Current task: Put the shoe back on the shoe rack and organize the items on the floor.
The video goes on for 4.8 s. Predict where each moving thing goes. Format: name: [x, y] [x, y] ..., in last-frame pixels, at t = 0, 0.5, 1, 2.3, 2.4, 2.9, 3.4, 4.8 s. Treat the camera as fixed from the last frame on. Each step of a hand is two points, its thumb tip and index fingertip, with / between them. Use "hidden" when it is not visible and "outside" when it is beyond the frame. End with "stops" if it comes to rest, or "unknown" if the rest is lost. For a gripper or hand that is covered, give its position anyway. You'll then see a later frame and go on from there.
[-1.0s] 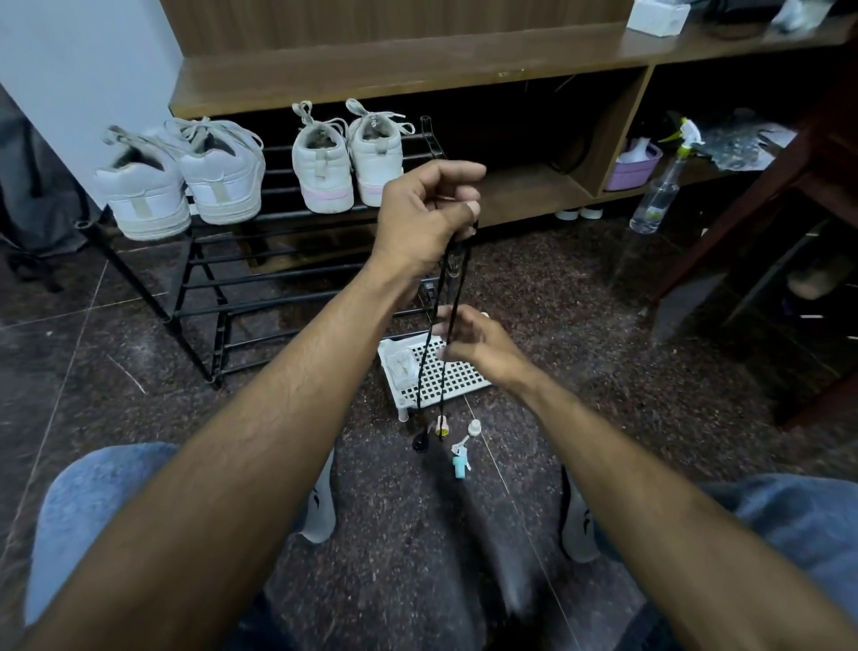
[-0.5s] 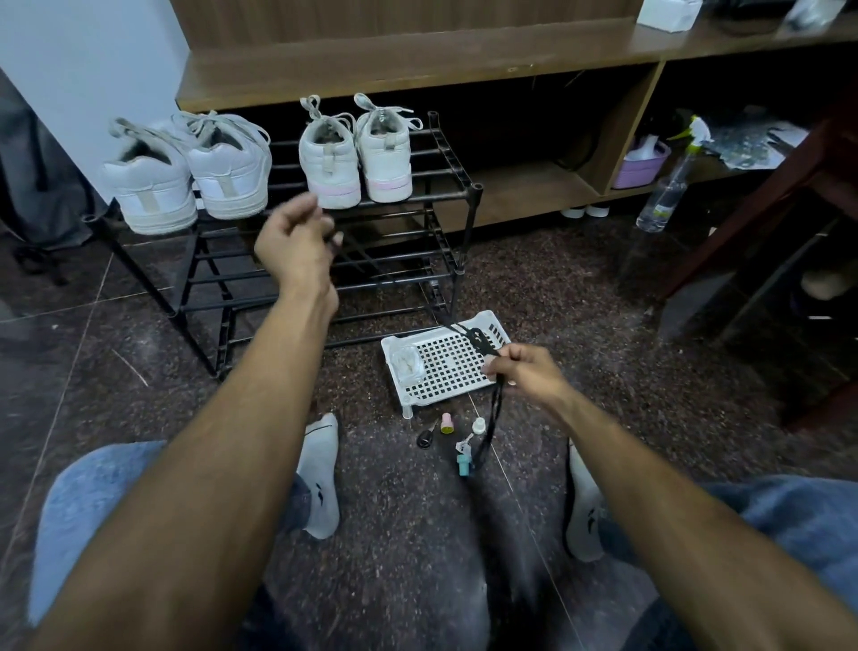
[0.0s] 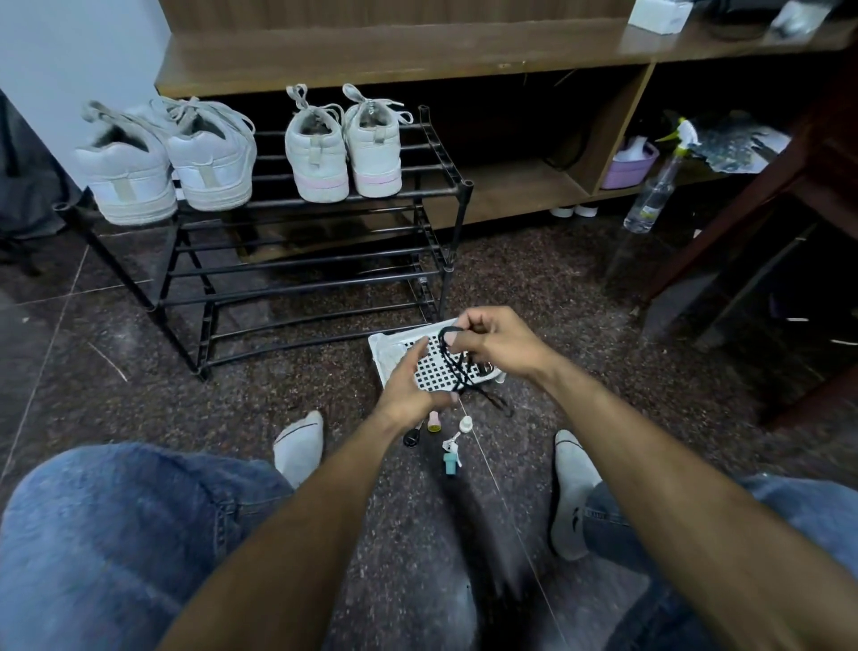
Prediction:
black shoelace: [463, 365] [437, 349] [403, 373] [451, 334] stops
small pink bottle: [434, 421] [434, 421] [434, 421] [434, 421] [434, 421] [434, 421] [433, 415] [421, 353]
small white bottle: [466, 424] [466, 424] [466, 424] [466, 424] [466, 424] [463, 423] [461, 431] [432, 347]
left hand: [457, 396]/[428, 342] [415, 330]/[433, 351] [391, 338]/[409, 330] [400, 391]/[390, 395] [398, 395]/[391, 398] [378, 405]/[371, 417] [432, 435]/[440, 404] [420, 347]/[408, 349]
right hand: [447, 337]/[451, 342] [507, 311]/[505, 311] [439, 361]/[431, 356] [453, 357]/[455, 343] [454, 369]/[451, 351] [469, 393]/[465, 390] [460, 432]/[457, 420] [434, 347]/[426, 345]

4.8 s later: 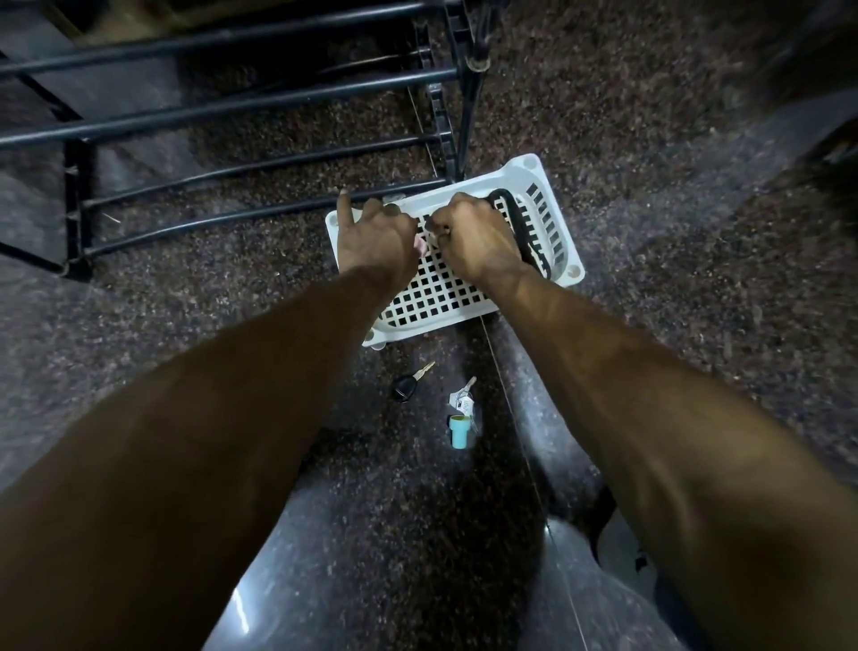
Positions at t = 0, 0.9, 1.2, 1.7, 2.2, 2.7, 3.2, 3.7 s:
small teal bottle: [460, 431] [453, 424] [449, 344] [428, 265] stops
black-headed key: [408, 384] [408, 384] [408, 384] [408, 384] [411, 389] [393, 390] [408, 298] [422, 317]
bunch of silver keys: [463, 399] [463, 399] [463, 399] [463, 399] [468, 387] [466, 393] [460, 275] [447, 304]
left hand: [418, 237]/[397, 237] [387, 409]/[385, 384] [406, 398]/[398, 370] [404, 394]/[394, 368] [394, 399]/[397, 383] [399, 372]/[400, 368] [407, 305]/[421, 288] [411, 337]/[422, 305]
right hand: [443, 237]/[428, 232] [444, 430]/[452, 404] [438, 352]/[455, 335] [432, 268]/[430, 247] [454, 385]/[466, 363] [462, 402]/[465, 386] [470, 273]/[458, 263] [469, 313]/[447, 303]

